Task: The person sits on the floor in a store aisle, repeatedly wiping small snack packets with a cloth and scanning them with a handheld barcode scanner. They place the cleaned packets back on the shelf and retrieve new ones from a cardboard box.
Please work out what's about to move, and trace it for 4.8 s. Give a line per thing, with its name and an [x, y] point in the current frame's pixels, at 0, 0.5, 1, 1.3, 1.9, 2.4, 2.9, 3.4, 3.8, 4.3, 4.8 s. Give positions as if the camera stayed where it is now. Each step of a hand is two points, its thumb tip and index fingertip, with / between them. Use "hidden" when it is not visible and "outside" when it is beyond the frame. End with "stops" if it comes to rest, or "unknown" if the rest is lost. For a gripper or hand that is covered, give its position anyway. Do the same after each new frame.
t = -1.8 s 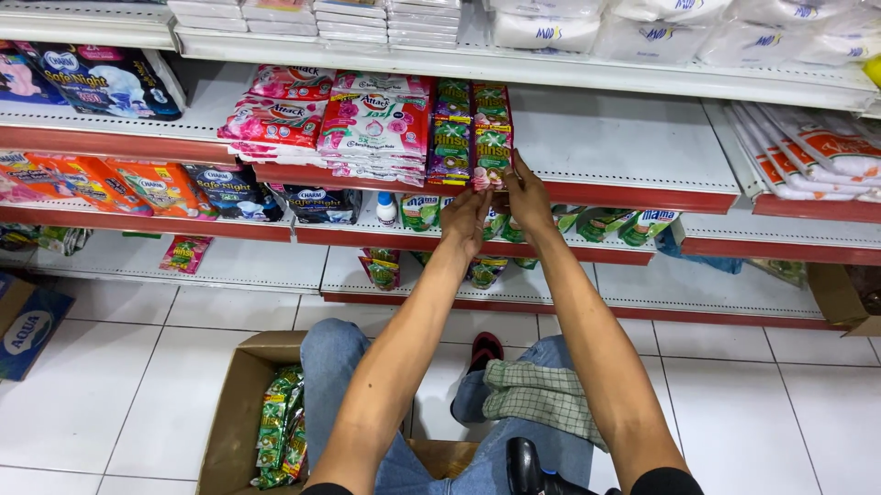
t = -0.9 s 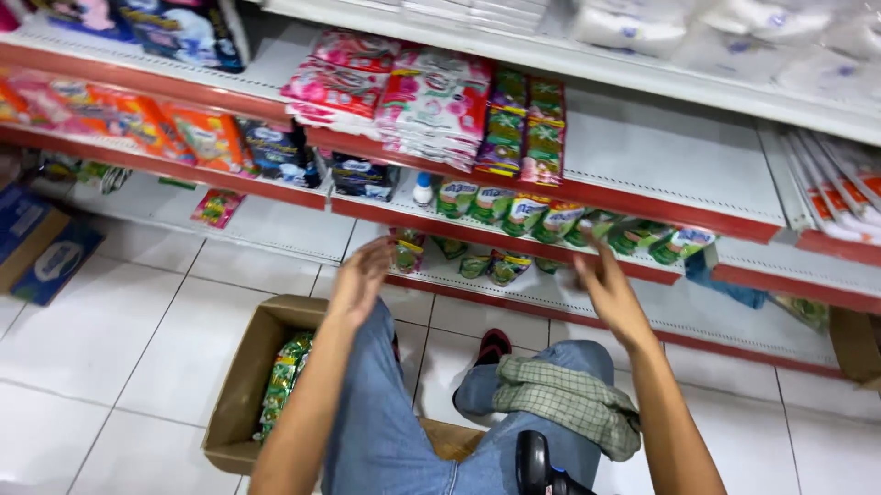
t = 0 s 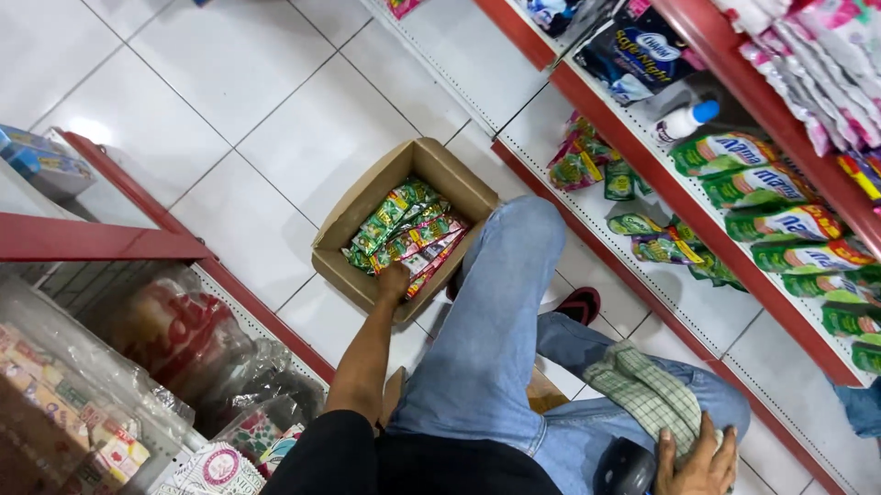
pink and green Rinso sachet strip: [425, 258] [415, 251] [385, 283] [377, 297] outside outside outside outside outside outside outside
green checked cloth: [647, 395] [647, 395] [647, 395] [647, 395] [647, 395] [647, 395] [647, 395] [647, 395] [632, 406] [638, 390] [808, 464]
left hand: [406, 260]/[400, 263] [394, 278]/[397, 264] [368, 266]/[375, 256] [363, 258]/[373, 251] [429, 264]/[449, 246] [467, 471]/[484, 475] [546, 379]/[552, 359] [606, 337]/[628, 318] [598, 332]/[632, 341] [609, 334]/[644, 341] [615, 330]/[652, 338]
right hand: [662, 431]/[704, 415] [659, 426]/[704, 410] [660, 436]/[695, 406] [661, 433]/[693, 400] [632, 425]/[588, 393] [660, 332]/[639, 301] [715, 355]/[671, 329] [563, 410]/[547, 417] [697, 444]/[734, 417] [734, 443]/[742, 433] outside

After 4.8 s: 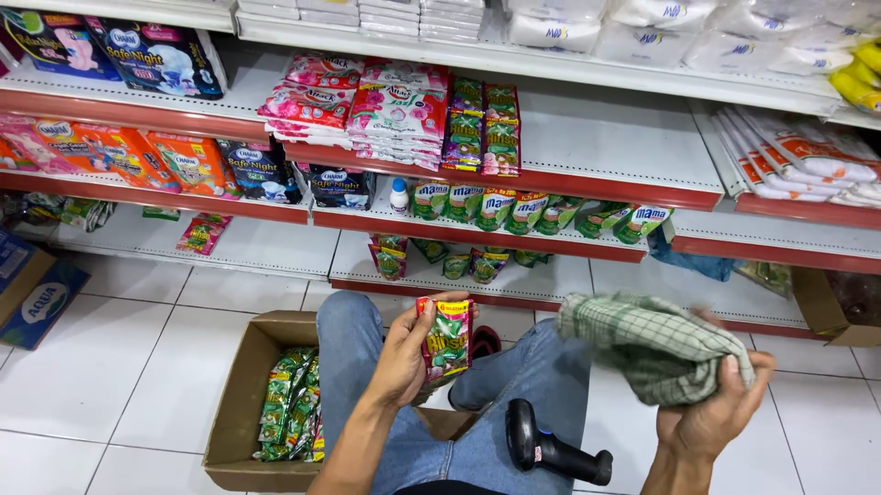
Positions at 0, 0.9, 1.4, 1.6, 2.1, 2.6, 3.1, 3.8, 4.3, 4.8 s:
pink and green Rinso sachet strip: [446, 338] [474, 345] [453, 301] [459, 302] [467, 303] [483, 301] [455, 323] [460, 330] [475, 322] [454, 333]
green checked cloth: [655, 346] [507, 373] [493, 345] [494, 355] [485, 350] [483, 349] [488, 351] [487, 347] [485, 371] [459, 368]
left hand: [427, 302]/[462, 297] [466, 339]/[486, 308] [440, 322]/[460, 301] [439, 335]/[445, 303] [432, 338]/[457, 316] [437, 349]/[459, 326] [450, 357]/[461, 327] [458, 363]/[470, 330] [443, 358]/[469, 325] [423, 359]/[449, 317]
right hand: [717, 355]/[725, 358] [504, 332]/[510, 331] [483, 355]/[533, 299] [445, 368]/[465, 326] [468, 361]/[474, 319] [463, 361]/[470, 318] [483, 350]/[502, 305] [491, 354]/[513, 306] [472, 383]/[494, 340] [453, 393]/[488, 358]

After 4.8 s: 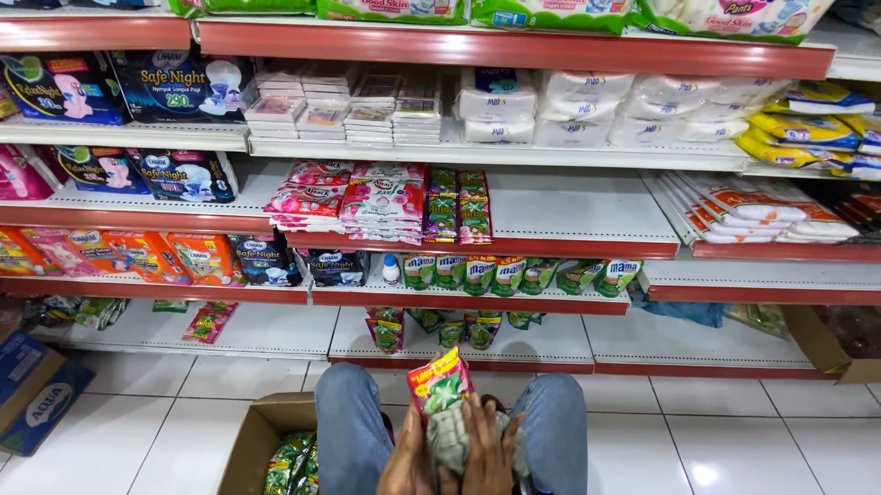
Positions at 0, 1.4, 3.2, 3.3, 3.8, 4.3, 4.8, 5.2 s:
pink and green Rinso sachet strip: [440, 388] [452, 366] [448, 360] [444, 367] [448, 366] [447, 371] [446, 377] [434, 377]
green checked cloth: [464, 440] [456, 421] [457, 400] [447, 414] [449, 421] [460, 413] [454, 441] [460, 424]
left hand: [412, 413]/[436, 373] [412, 415]/[415, 387] [422, 391]/[451, 379] [421, 381]/[451, 371] [414, 392]/[453, 377] [422, 410]/[454, 397] [394, 397]/[439, 377] [388, 393]/[441, 367]
right hand: [445, 449]/[474, 410] [450, 423]/[466, 384] [459, 402]/[460, 379] [461, 405]/[456, 385] [453, 437]/[466, 387] [466, 411]/[457, 363] [461, 440]/[437, 412] [487, 415]/[468, 365]

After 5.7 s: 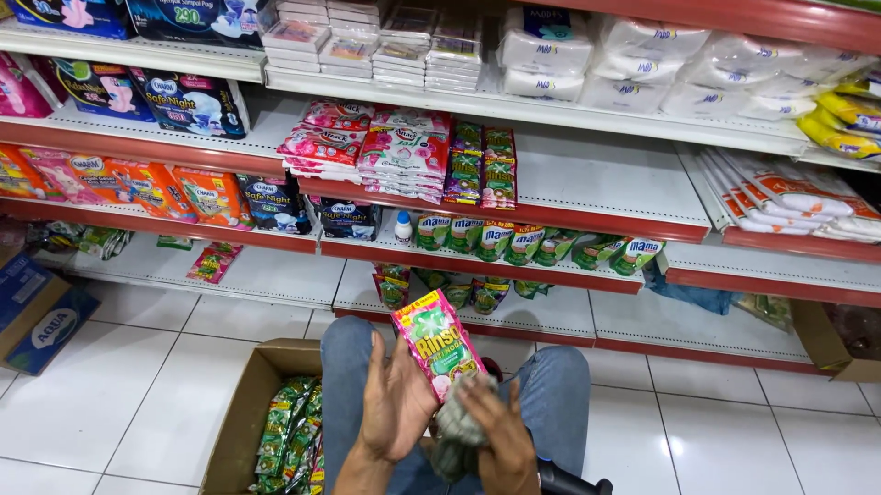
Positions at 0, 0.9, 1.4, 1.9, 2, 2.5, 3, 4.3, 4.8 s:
pink and green Rinso sachet strip: [439, 346] [474, 363] [458, 340] [454, 336] [443, 343] [446, 338] [416, 370] [452, 359] [447, 360]
green checked cloth: [461, 425] [496, 411] [489, 397] [466, 402] [458, 409] [462, 403] [465, 402] [482, 410] [489, 385]
left hand: [371, 334]/[432, 311] [415, 354]/[465, 356] [397, 358]/[464, 346] [392, 364]/[456, 353] [377, 359]/[447, 345] [383, 363]/[449, 354] [399, 369]/[453, 354] [395, 350]/[447, 347] [387, 361]/[454, 353]
right hand: [483, 424]/[463, 391] [501, 370]/[510, 347] [484, 394]/[513, 357] [441, 400]/[453, 349] [435, 424]/[440, 371] [437, 416]/[439, 355] [451, 382]/[456, 331] [485, 386]/[495, 360] [478, 388]/[502, 346]

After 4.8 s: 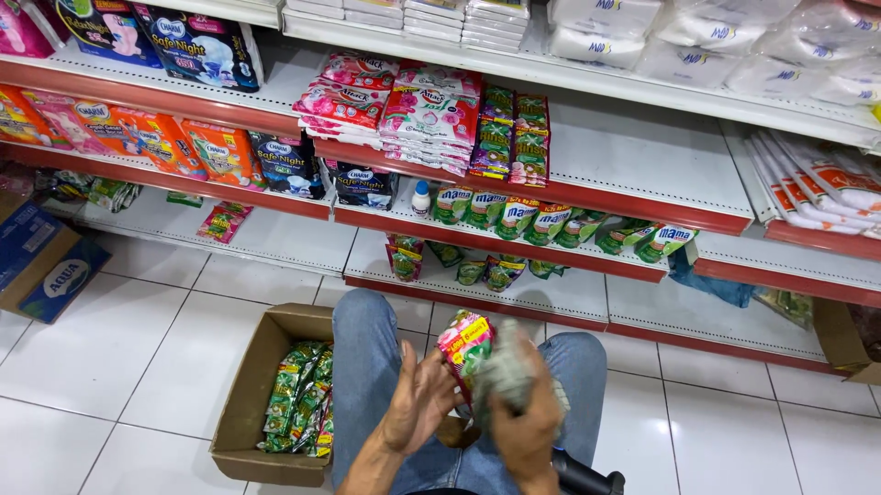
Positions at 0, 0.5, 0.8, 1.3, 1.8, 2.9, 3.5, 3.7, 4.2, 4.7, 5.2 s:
pink and green Rinso sachet strip: [467, 346] [453, 324] [444, 333] [433, 336] [439, 336] hidden [434, 330] [423, 335] [485, 356] [492, 350] [469, 333]
green checked cloth: [511, 377] [476, 384] [463, 377] [458, 394] [465, 396] [486, 377] [461, 378] [461, 384] [504, 392] [510, 404] [492, 371]
left hand: [404, 346]/[473, 339] [397, 345]/[453, 336] [402, 347]/[462, 330] [365, 338]/[440, 314] [379, 340]/[445, 322] [402, 348]/[458, 336] [381, 335]/[446, 316] [373, 327]/[424, 299] [436, 363]/[442, 360] [482, 371]/[495, 336] [455, 355]/[484, 335]
right hand: [498, 378]/[527, 337] [441, 395]/[456, 343] [457, 378]/[466, 328] [465, 413]/[448, 368] [447, 413]/[448, 359] [445, 381]/[464, 331] [439, 393]/[449, 339] [462, 378]/[470, 331] [521, 347]/[528, 322] [528, 354]/[521, 334] [489, 360]/[524, 332]

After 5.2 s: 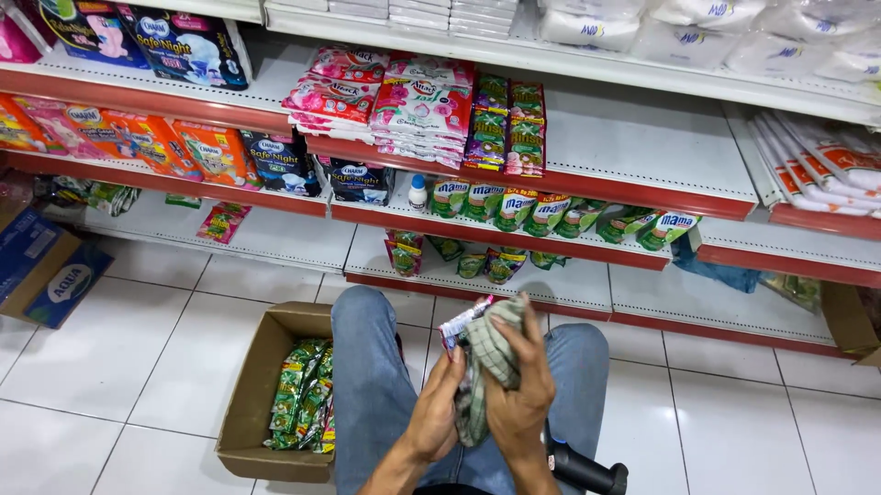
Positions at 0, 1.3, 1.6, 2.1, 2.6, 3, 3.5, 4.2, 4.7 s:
pink and green Rinso sachet strip: [465, 326] [423, 320] [437, 319] [432, 331] [469, 331] [450, 329] [449, 312] [424, 311] [413, 322]
green checked cloth: [489, 364] [434, 383] [448, 369] [485, 370] [486, 380] [506, 362] [446, 366] [458, 374] [454, 386]
left hand: [451, 349]/[481, 328] [390, 329]/[433, 294] [409, 345]/[452, 313] [398, 317]/[444, 287] [428, 336]/[463, 326] [424, 328]/[462, 316] [410, 328]/[465, 311] [393, 333]/[452, 308] [360, 328]/[431, 295]
right hand: [485, 354]/[520, 324] [425, 390]/[430, 344] [444, 372]/[447, 330] [469, 374]/[491, 332] [492, 341]/[501, 320] [492, 357]/[527, 320] [436, 376]/[449, 331] [451, 375]/[464, 325] [442, 403]/[452, 358]

